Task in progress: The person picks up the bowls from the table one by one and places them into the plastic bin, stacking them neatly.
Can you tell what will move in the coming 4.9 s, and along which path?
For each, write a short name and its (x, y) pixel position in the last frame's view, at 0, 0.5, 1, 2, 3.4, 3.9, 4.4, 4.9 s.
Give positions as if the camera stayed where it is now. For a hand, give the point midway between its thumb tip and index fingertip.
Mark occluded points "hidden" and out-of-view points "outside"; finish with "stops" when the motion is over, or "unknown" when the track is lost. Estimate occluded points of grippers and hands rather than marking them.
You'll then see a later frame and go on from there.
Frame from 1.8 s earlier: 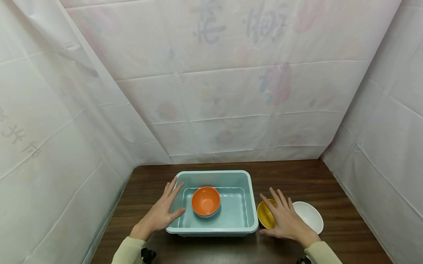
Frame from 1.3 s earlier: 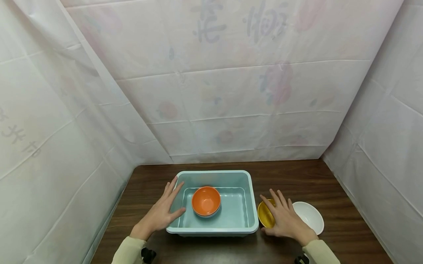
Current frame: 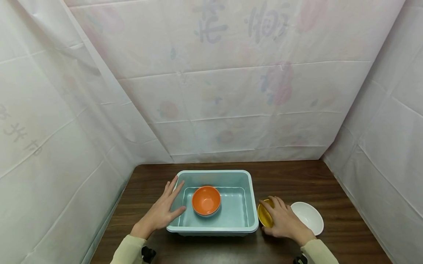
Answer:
yellow bowl: (270, 214) (270, 214) (270, 214) (270, 210) (276, 203) (277, 199) (274, 194) (272, 189)
right hand: (256, 215) (256, 215) (255, 215) (257, 212) (262, 204) (263, 200) (260, 195) (258, 189)

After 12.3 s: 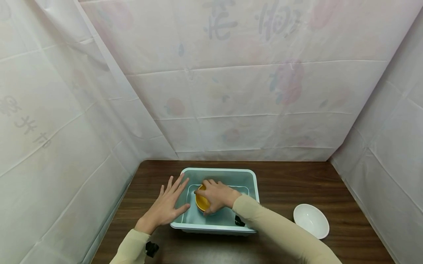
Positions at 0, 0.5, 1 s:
right hand: (192, 205) (192, 204) (196, 195)

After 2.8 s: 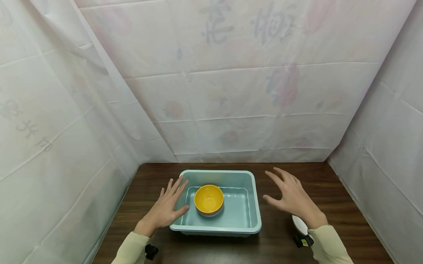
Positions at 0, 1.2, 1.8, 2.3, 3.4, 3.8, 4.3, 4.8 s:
right hand: (260, 185) (276, 202) (283, 206) (286, 207) (287, 212) stops

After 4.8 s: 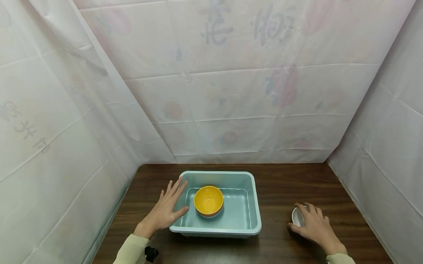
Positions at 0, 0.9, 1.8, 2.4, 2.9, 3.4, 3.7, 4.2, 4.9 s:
white oval bowl: (308, 221) (305, 219) (295, 203) (286, 191) (276, 182) (263, 177) (256, 176) (248, 175) (238, 175)
right hand: (287, 216) (283, 214) (274, 200) (265, 189) (256, 182) (241, 180) (236, 179) (228, 179) (218, 178)

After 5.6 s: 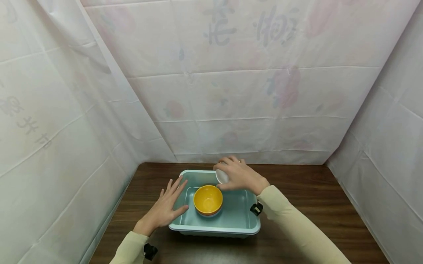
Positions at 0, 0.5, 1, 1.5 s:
white oval bowl: (229, 175) (224, 178) (218, 182) (215, 186)
right hand: (209, 179) (204, 182) (199, 187) (196, 192)

